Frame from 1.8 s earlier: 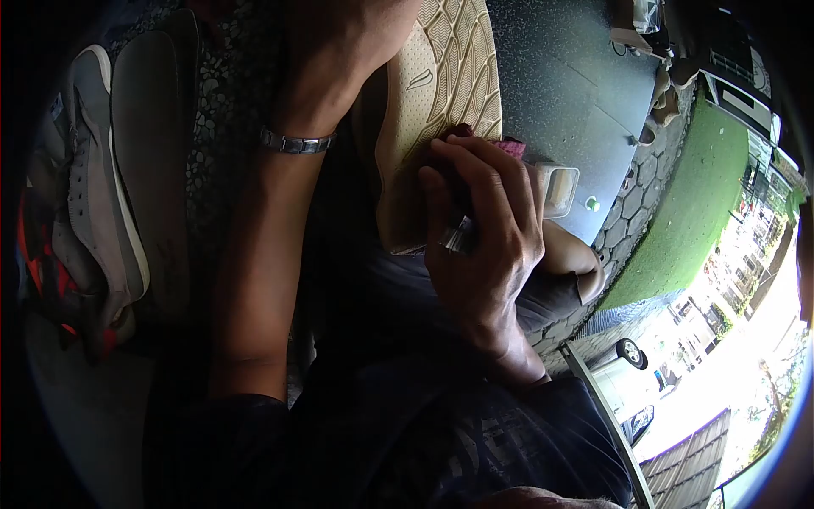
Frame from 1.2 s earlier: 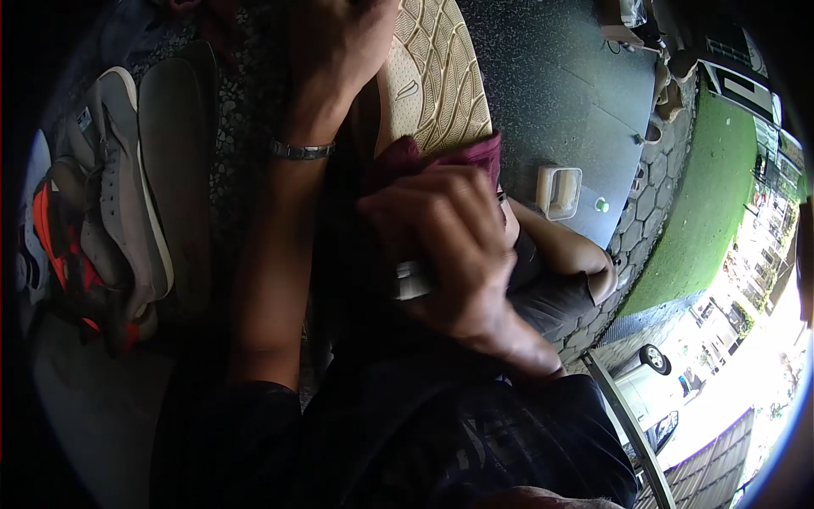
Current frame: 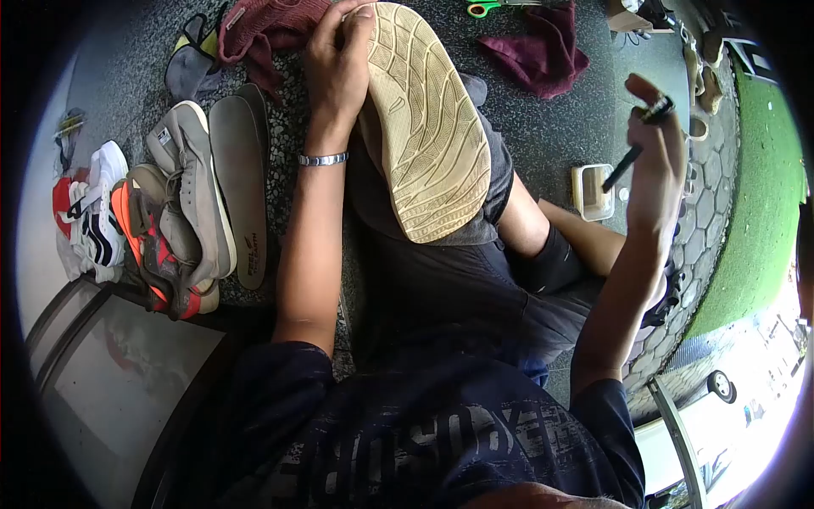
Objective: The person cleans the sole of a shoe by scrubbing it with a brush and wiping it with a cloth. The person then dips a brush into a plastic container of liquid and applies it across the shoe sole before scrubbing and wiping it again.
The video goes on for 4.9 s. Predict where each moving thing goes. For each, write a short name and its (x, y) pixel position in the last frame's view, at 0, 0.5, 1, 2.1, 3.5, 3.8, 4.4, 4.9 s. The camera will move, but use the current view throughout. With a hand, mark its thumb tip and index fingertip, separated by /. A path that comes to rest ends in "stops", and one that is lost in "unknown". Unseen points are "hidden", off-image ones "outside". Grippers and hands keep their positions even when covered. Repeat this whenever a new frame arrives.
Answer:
grey sneaker with cream sole: (426, 125) (424, 122) (421, 127) (410, 108) (591, 157) (563, 216) (569, 211) (552, 238)
small black brush: (635, 150) (547, 128) (551, 130) (537, 129) hidden (551, 129) (564, 132) (567, 137)
left hand: (363, 12)/outside (362, 15)/(371, 2) (362, 15)/(375, 1) (296, 9)/outside (505, 134)/(471, 103) (522, 207)/(494, 177) (534, 177)/(504, 150) (513, 238)/(478, 208)
right hand: (630, 114)/(629, 85) (543, 141)/(527, 135) (535, 136)/(545, 156) (528, 137)/(524, 153) (558, 164)/(529, 148) (556, 186)/(547, 145) (577, 181)/(562, 160) (550, 171)/(547, 156)

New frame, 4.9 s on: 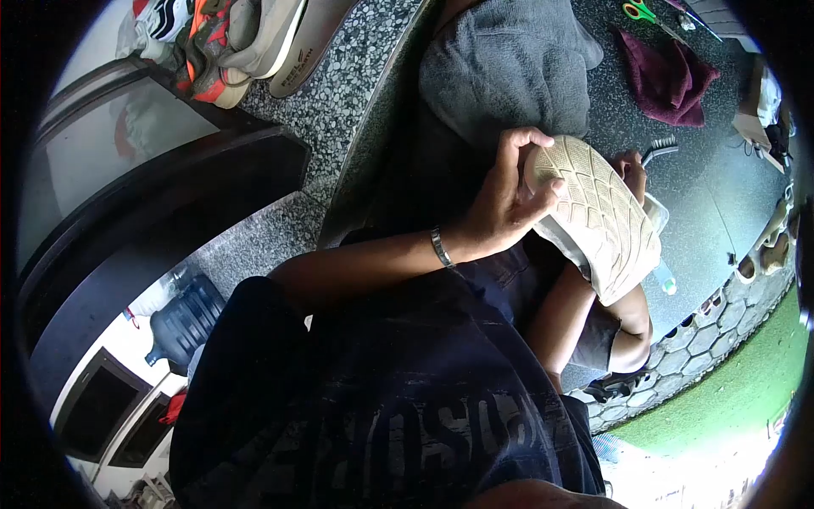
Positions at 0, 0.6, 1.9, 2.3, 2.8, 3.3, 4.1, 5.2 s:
grey sneaker with cream sole: (595, 214) (595, 211) (594, 226) (596, 229) (594, 232) (597, 233) (597, 235) (626, 267)
small black brush: (653, 154) (653, 156) (653, 174) (655, 178) (657, 184) (661, 186) (665, 191) (689, 223)
left hand: (559, 187)/(542, 138) (561, 187)/(545, 137) (353, 183)/(343, 137) (333, 213)/(325, 196) (261, 265)/(263, 266) (254, 268)/(257, 268) (317, 246)/(318, 235) (464, 240)/(416, 150)
right hand: (621, 169)/(624, 160) (639, 160)/(627, 168) (662, 186)/(639, 165) (661, 189)/(642, 168) (662, 193)/(641, 172) (665, 194)/(646, 177) (667, 198)/(648, 179) (690, 233)/(675, 220)

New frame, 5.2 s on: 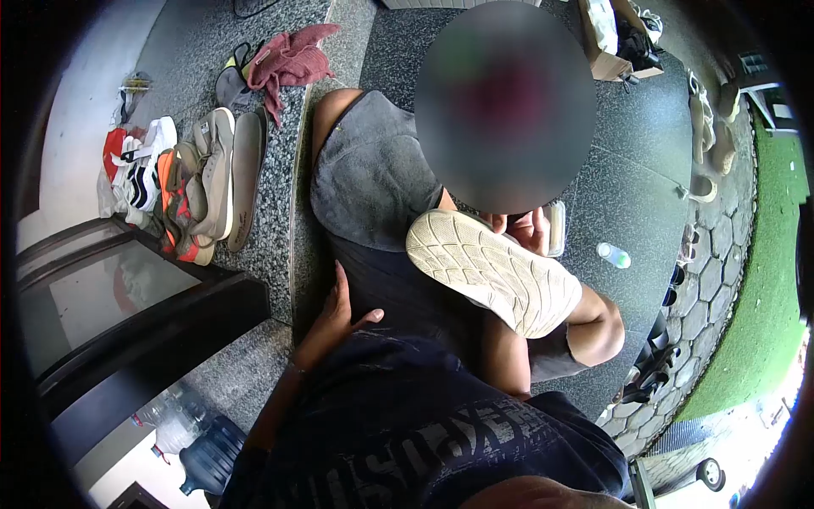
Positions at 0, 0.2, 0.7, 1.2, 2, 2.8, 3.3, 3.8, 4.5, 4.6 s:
grey sneaker with cream sole: (496, 271) (495, 271) (499, 271) (504, 273) (510, 277) (518, 281) (517, 286) (514, 284) (508, 268) (511, 268)
small black brush: (535, 201) (540, 202) (546, 199) (553, 201) (543, 194) (501, 204) (553, 192) stops
left hand: (385, 315)/(334, 263) (400, 304)/(332, 259) (400, 302)/(331, 258) (402, 300)/(331, 258) (406, 301)/(340, 254) (419, 278)/(370, 229) (519, 231)/(496, 173) (440, 260)/(411, 221) (401, 287)/(379, 268) (399, 288)/(380, 272)

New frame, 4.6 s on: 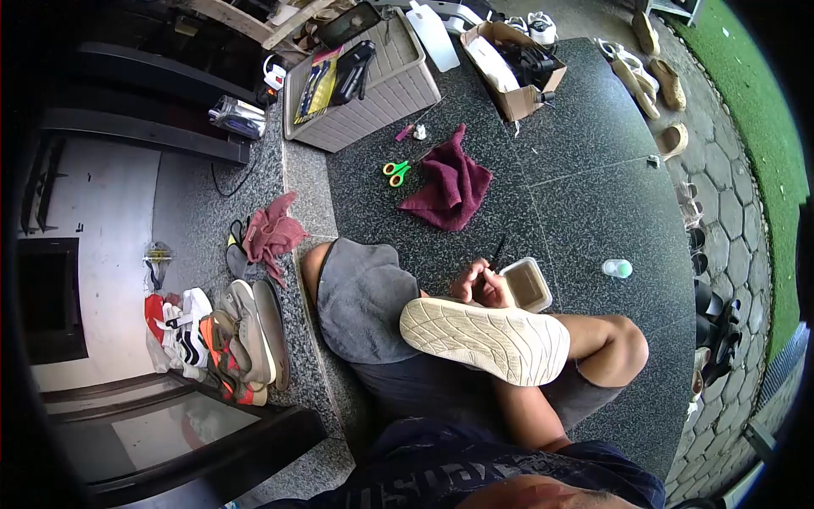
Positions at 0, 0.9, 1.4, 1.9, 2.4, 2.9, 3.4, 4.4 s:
grey sneaker with cream sole: (486, 340) (485, 341) (469, 357) (436, 365) (384, 336) (409, 328) (408, 328) (420, 332)
small black brush: (493, 258) (498, 260) (498, 276) (477, 280) (505, 278) (529, 294) (533, 301) (543, 304)
left hand: (420, 387)/(404, 378) (408, 396)/(404, 393) (406, 372)/(424, 374) (350, 322)/(388, 298) (346, 268)/(371, 267) (400, 266)/(422, 267) (399, 263)/(423, 265) (405, 257)/(430, 264)
right hand: (488, 268)/(473, 275) (494, 270)/(475, 279) (498, 285)/(473, 306) (461, 295)/(438, 312) (515, 302)/(517, 285) (545, 300)/(542, 295) (547, 307)/(547, 301) (561, 306)/(561, 299)

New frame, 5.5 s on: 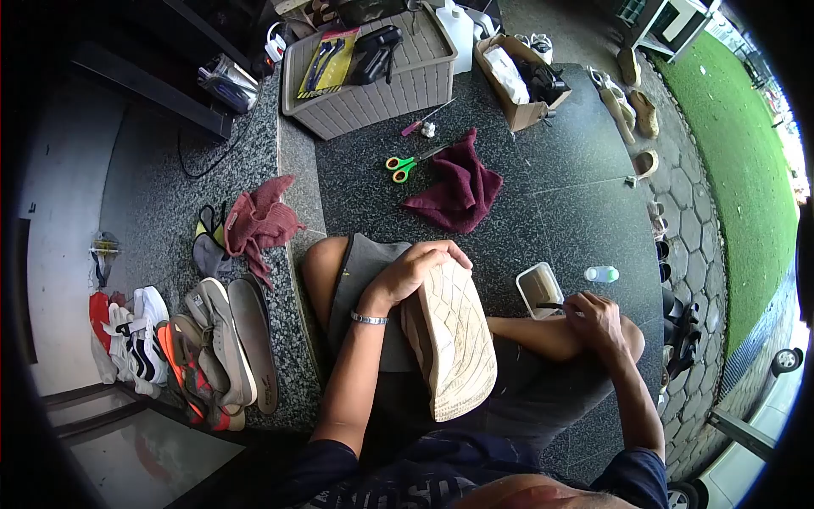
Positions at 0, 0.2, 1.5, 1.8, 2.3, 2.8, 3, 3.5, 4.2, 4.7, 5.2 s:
small black brush: (553, 305) (554, 305) (534, 294) (537, 299) (538, 294) (546, 274) (549, 271) (539, 283) (537, 282) (536, 281) (540, 274)
right hand: (569, 306)/(572, 305) (570, 305)/(572, 302) (551, 299)/(554, 295) (552, 301)/(556, 297) (554, 296)/(557, 293) (562, 268)/(566, 272) (563, 266)/(566, 270) (554, 277)/(557, 276) (551, 279)/(554, 276) (549, 280)/(553, 277) (552, 273)/(556, 273)

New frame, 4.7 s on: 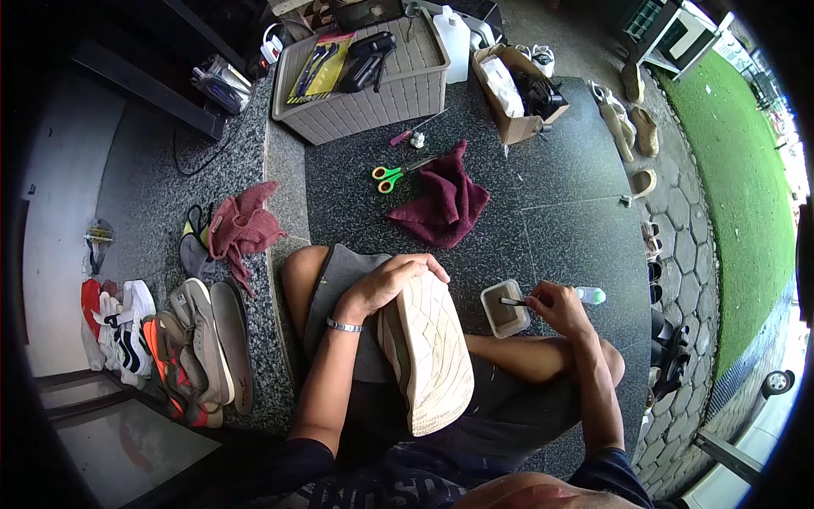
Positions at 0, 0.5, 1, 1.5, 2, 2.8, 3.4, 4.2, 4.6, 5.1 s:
left hand: (426, 265)/(443, 282) (426, 270)/(442, 281) (422, 280)/(441, 289) stops

